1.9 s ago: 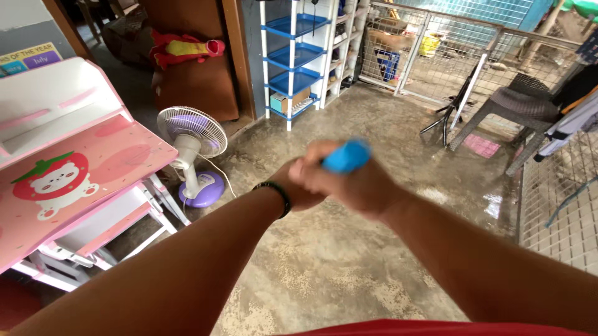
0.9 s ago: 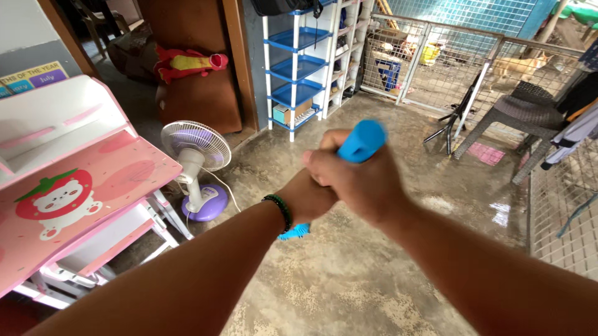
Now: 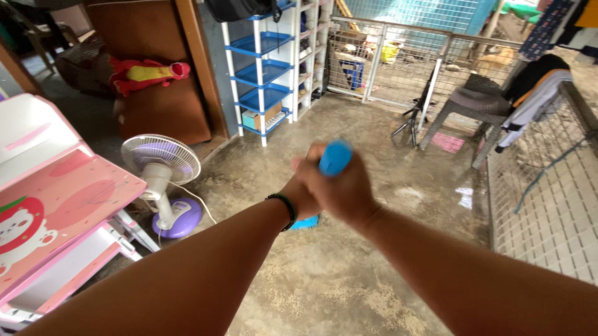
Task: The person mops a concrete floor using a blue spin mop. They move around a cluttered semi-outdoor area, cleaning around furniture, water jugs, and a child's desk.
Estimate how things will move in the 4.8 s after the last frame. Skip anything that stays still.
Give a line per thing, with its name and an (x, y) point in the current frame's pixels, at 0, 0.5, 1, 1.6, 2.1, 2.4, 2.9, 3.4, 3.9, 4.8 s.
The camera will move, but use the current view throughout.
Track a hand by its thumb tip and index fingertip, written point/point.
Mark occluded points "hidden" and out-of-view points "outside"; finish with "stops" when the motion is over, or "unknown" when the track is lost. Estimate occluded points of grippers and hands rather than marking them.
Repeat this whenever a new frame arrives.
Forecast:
blue spin mop: (334, 161) (366, 134) (337, 246) (339, 255) (360, 176) (346, 238) (340, 191) (340, 209) outside outside
left hand: (336, 188)/(341, 179) (359, 178)/(359, 174) (341, 231)/(343, 226) (344, 247)/(348, 233) (355, 198)/(349, 182) (338, 229)/(335, 226) (318, 209)/(316, 205) (309, 252)/(306, 241) outside outside
right hand: (296, 163)/(309, 178) (315, 152)/(335, 175) (312, 229)/(325, 232) (314, 253)/(325, 254) (323, 185)/(336, 196) (317, 248)/(331, 248) (316, 217)/(327, 217) (320, 293)/(342, 289) outside outside

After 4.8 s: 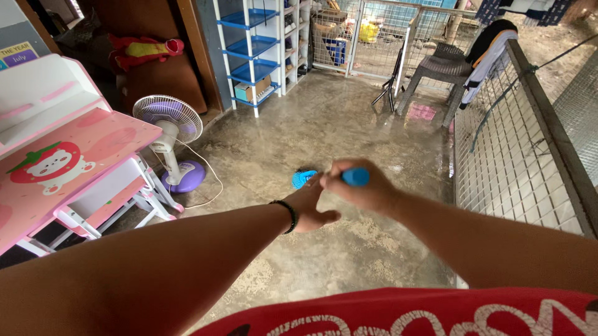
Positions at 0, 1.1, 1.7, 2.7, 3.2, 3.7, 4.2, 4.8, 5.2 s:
blue spin mop: (351, 176) (350, 159) (370, 137) (348, 77) (335, 100) (322, 132) (152, 183) outside outside
left hand: (338, 214)/(327, 174) (328, 199)/(317, 162) (338, 168)/(335, 145) (317, 117)/(323, 112) (309, 129)/(317, 129) (319, 151)/(328, 150) (220, 224)/(232, 253) outside outside
right hand: (321, 184)/(335, 190) (328, 166)/(336, 167) (352, 136)/(356, 139) (334, 74)/(339, 80) (325, 95)/(326, 98) (291, 92)/(295, 98) (200, 85)/(202, 105) outside outside

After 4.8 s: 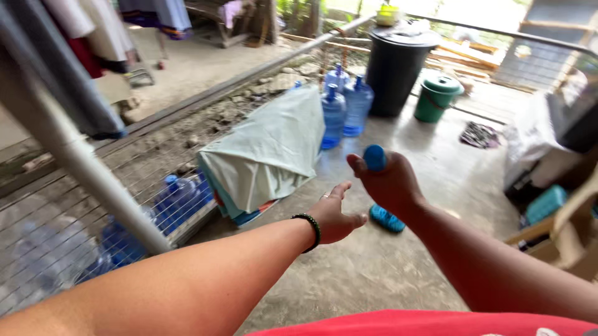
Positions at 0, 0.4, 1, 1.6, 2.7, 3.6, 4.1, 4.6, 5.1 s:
blue spin mop: (376, 159) (499, 196) (458, 136) (453, 88) (489, 30) (469, 37) (473, 31) (492, 17) (510, 10)
left hand: (360, 222)/(343, 189) (438, 226)/(427, 201) (445, 156)/(442, 139) (437, 96)/(436, 84) (470, 47)/(469, 46) (454, 45)/(452, 43) (459, 47)/(452, 41) (463, 50)/(454, 43) (476, 40)/(472, 41)
right hand: (347, 163)/(363, 178) (474, 185)/(474, 191) (447, 120)/(447, 125) (443, 76)/(443, 79) (480, 20)/(476, 25) (470, 26)/(470, 29) (472, 24)/(473, 28) (480, 19)/(481, 24) (499, 4)/(499, 10)

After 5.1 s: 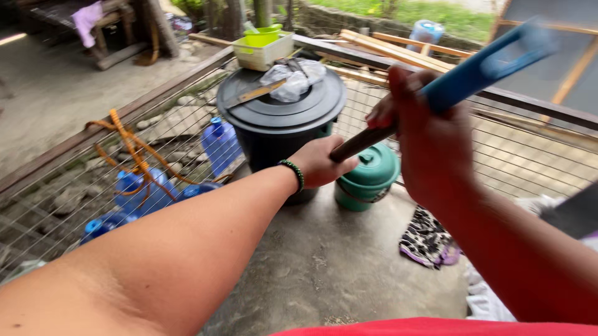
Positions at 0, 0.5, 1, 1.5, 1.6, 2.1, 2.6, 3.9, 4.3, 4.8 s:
blue spin mop: (453, 86) (576, 162) outside outside outside outside outside outside outside outside
left hand: (351, 165)/(345, 160) (399, 237)/(390, 220) outside/(386, 328) outside outside outside outside outside outside outside
right hand: (388, 80)/(393, 111) (462, 214)/(494, 219) outside unknown

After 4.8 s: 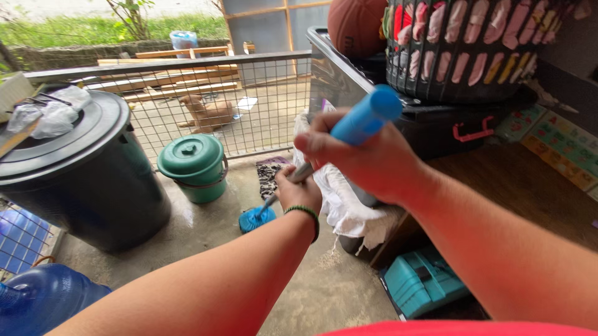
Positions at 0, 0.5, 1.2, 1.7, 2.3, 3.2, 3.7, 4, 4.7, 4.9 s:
blue spin mop: (358, 123) (346, 194) (404, 160) (246, 302) (289, 247) (307, 178) (301, 180) (308, 161) (325, 194) (330, 221)
black-and-white patterned rag with purple trim: (271, 176) (288, 158) (171, 281) outside (156, 254) stops
left hand: (309, 176)/(291, 169) (324, 192)/(329, 178) (334, 209)/(342, 185) (209, 305)/(217, 280) (255, 279)/(254, 276) (275, 269)/(256, 243) (261, 249)/(245, 230) (262, 247)/(251, 231) (252, 269)/(251, 257) (248, 278)/(246, 266)
right hand: (300, 141)/(311, 160) (312, 194)/(325, 200) (348, 191)/(354, 202) outside outside (276, 177)/(285, 186) (277, 187)/(290, 188) (288, 164)/(294, 166) (304, 195)/(309, 192) (302, 225)/(312, 222)

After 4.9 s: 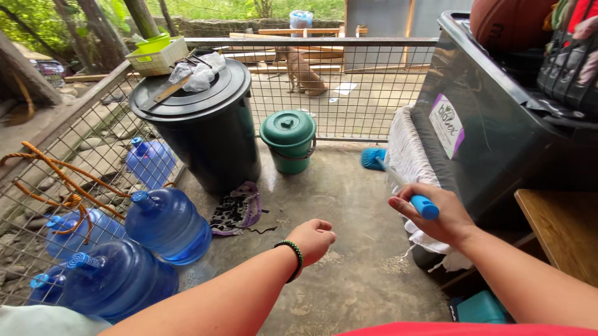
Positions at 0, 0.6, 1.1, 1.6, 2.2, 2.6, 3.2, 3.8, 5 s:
blue spin mop: (420, 204) (415, 236) (482, 268) outside outside outside outside outside outside
left hand: (332, 236)/(329, 228) (324, 268)/(327, 256) (327, 313)/(330, 297) outside outside outside outside/(507, 335) outside outside
right hand: (392, 202)/(401, 202) (380, 221)/(387, 223) (437, 232)/(438, 258) outside outside outside outside outside unknown

